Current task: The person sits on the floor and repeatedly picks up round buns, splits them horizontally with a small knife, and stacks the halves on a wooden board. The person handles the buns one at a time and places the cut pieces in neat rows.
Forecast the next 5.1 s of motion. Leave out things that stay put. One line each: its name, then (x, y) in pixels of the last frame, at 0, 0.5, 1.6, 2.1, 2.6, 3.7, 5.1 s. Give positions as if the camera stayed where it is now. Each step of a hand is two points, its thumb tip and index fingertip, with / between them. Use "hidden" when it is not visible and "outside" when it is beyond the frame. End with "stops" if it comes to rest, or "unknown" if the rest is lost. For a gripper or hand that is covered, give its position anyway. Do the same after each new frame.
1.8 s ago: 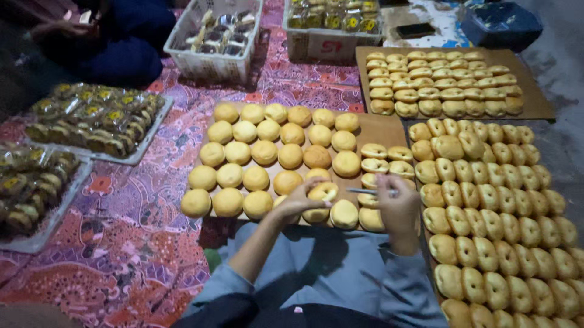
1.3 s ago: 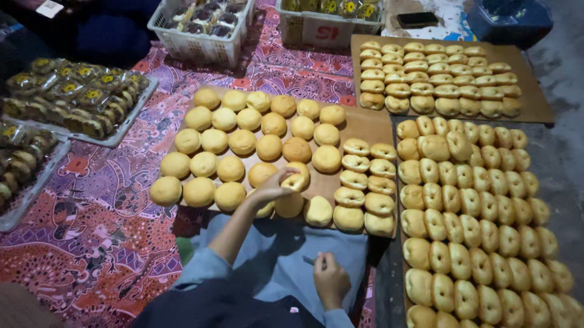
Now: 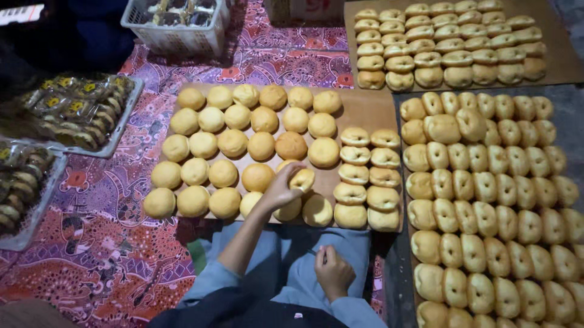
small metal knife: (319, 255) (325, 260) (322, 255) (346, 211) (313, 193) (302, 216) (320, 219)
round golden bun: (301, 180) (323, 197) (329, 187) (318, 187) stops
round golden bun: (324, 152) (324, 152) (324, 152) (328, 148) (284, 180) (278, 212) (302, 220)
left hand: (304, 191)/(305, 169) (323, 202)/(327, 185) (323, 180)/(320, 174) (327, 154)/(321, 137) (268, 166)/(271, 157) (273, 192)/(279, 188) (290, 200)/(299, 199)
right hand: (322, 249)/(326, 257) (325, 250)/(328, 258) (327, 248)/(330, 254) (352, 210)/(348, 210) (317, 189)/(322, 190) (293, 205)/(294, 208) (313, 206)/(313, 210)

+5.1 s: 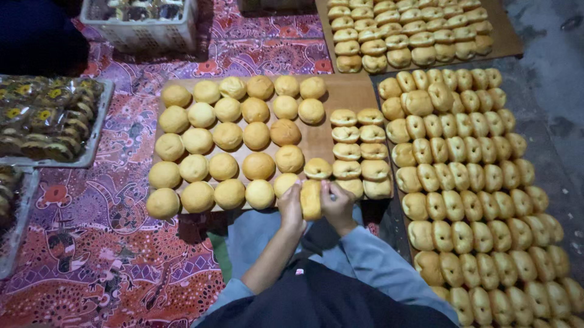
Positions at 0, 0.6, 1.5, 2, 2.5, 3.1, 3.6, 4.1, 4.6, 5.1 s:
small metal knife: (331, 195) (371, 180) (365, 172) (324, 173) (327, 191) (327, 185) (361, 168) (393, 152) (406, 182) (353, 146)
round golden bun: (311, 200) (320, 164) (318, 152) stops
round golden bun: (311, 111) (311, 111) (325, 109) (290, 163) (299, 191) (306, 192) (311, 182) (318, 132) stops
round golden bun: (313, 87) (313, 87) (313, 87) (313, 87) (313, 87) (313, 87) (313, 87) (313, 87) (316, 82) (316, 120)
left hand: (297, 183)/(305, 181) (321, 176)/(320, 152) (325, 117)/(317, 101) (279, 155)/(282, 145) (301, 175)/(305, 169) (297, 175)/(303, 170) (308, 167)/(311, 165) (314, 139)/(324, 123) (316, 79)/(300, 65) (304, 111)/(309, 108)
right hand: (323, 184)/(323, 188) (381, 169)/(379, 176) (372, 164)/(370, 170) (327, 173)/(331, 173) (320, 176)/(320, 185) (318, 171)/(319, 180) (325, 161)/(328, 171) (404, 140)/(398, 148) (417, 173)/(410, 180) (354, 147)/(358, 146)

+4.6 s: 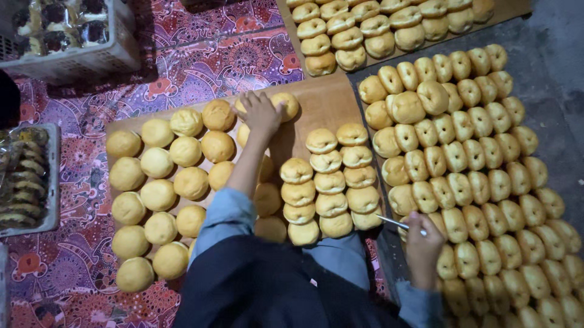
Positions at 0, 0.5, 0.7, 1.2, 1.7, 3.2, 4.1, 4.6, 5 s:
small metal knife: (401, 225) (334, 212) (318, 238) (313, 281) (312, 279) (390, 238) (273, 234) (297, 259) (304, 300)
round golden bun: (284, 107) (286, 178) (276, 217) (284, 274) (293, 274) (297, 152) (290, 158) stops
round golden bun: (270, 231) (270, 231) (270, 231) (270, 231) (270, 231) (270, 231) (274, 237) (278, 236) (266, 263)
left hand: (282, 103)/(261, 90) (269, 174)/(275, 162) (258, 214)/(265, 198) (284, 278)/(288, 257) (290, 264)/(293, 249) (286, 158)/(289, 140) (274, 243)/(252, 218) (278, 250)/(267, 229) (253, 274)/(257, 247)
right hand: (413, 215)/(406, 222) (335, 214)/(340, 212) (319, 238)/(324, 237) (311, 267)/(314, 269) (314, 271)/(315, 271) (400, 227)/(396, 233) (278, 234)/(276, 233) (303, 259)/(300, 257) (307, 304)/(307, 300)

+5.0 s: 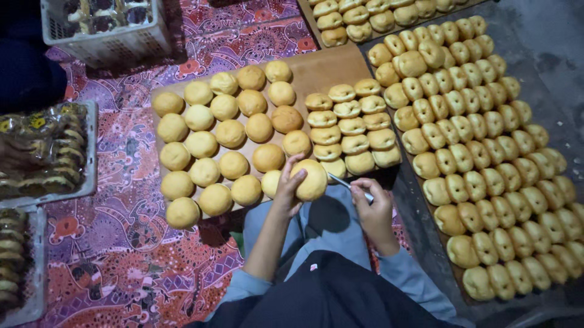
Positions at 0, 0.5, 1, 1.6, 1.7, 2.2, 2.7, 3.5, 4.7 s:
small metal knife: (349, 187) (333, 211) hidden hidden hidden hidden hidden (407, 197) (334, 195)
round golden bun: (308, 179) (309, 205) (309, 209) (308, 210) (308, 209) (312, 205) (313, 204) (313, 173) (303, 177)
round golden bun: (297, 144) (297, 144) (297, 144) (297, 144) (297, 144) (297, 144) (297, 144) (297, 144) (287, 187)
left hand: (304, 171)/(303, 156) (314, 195)/(314, 183) (311, 197)/(312, 190) (303, 195)/(307, 192) (299, 194)/(306, 192) (301, 189)/(309, 187) (323, 210)/(314, 189) (302, 189)/(318, 165) (270, 181)/(276, 169)
right hand: (353, 188)/(352, 187) (328, 202)/(331, 207) (324, 197)/(326, 202) (317, 191)/(321, 199) (317, 189)/(321, 196) (320, 188)/(326, 197) (323, 188)/(325, 194) (419, 184)/(416, 192) (337, 194)/(338, 192)

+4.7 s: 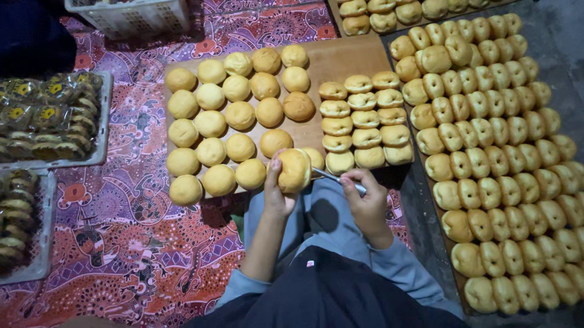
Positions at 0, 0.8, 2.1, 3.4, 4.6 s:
small metal knife: (339, 180) (331, 192) (340, 185) hidden (407, 178)
round golden bun: (293, 170) (301, 185) (314, 192) (321, 186) (309, 141)
left hand: (277, 161)/(284, 150) (304, 177)/(305, 165) (316, 177)/(319, 172) (333, 210)/(323, 168) (301, 96)/(285, 89)
right hand: (343, 179)/(344, 178) (327, 180)/(330, 185) (327, 178)/(328, 188) (334, 173)/(338, 178) (418, 169)/(416, 173)

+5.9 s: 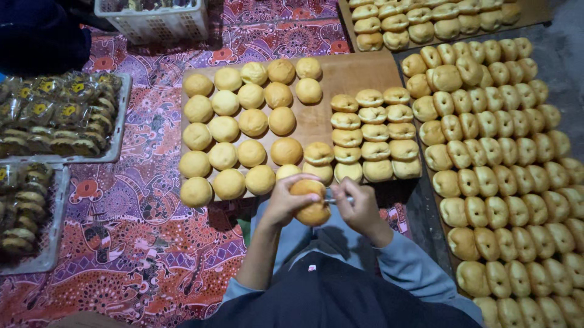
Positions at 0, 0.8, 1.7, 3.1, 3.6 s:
small metal knife: (338, 200) (344, 199) hidden (416, 188) (371, 159)
round darker brown bun: (310, 201) (319, 202) (320, 206) (325, 123) (325, 123)
round golden bun: (308, 90) (308, 90) (308, 90) (317, 86) (328, 142)
left hand: (318, 197)/(319, 180) (321, 191)/(322, 183) (313, 187)/(320, 188) (316, 86)/(302, 72) (316, 126)/(322, 124)
right hand: (334, 187)/(337, 193) (345, 187)/(344, 191) (328, 181)/(329, 184) (430, 179)/(424, 188) (376, 161)/(377, 158)

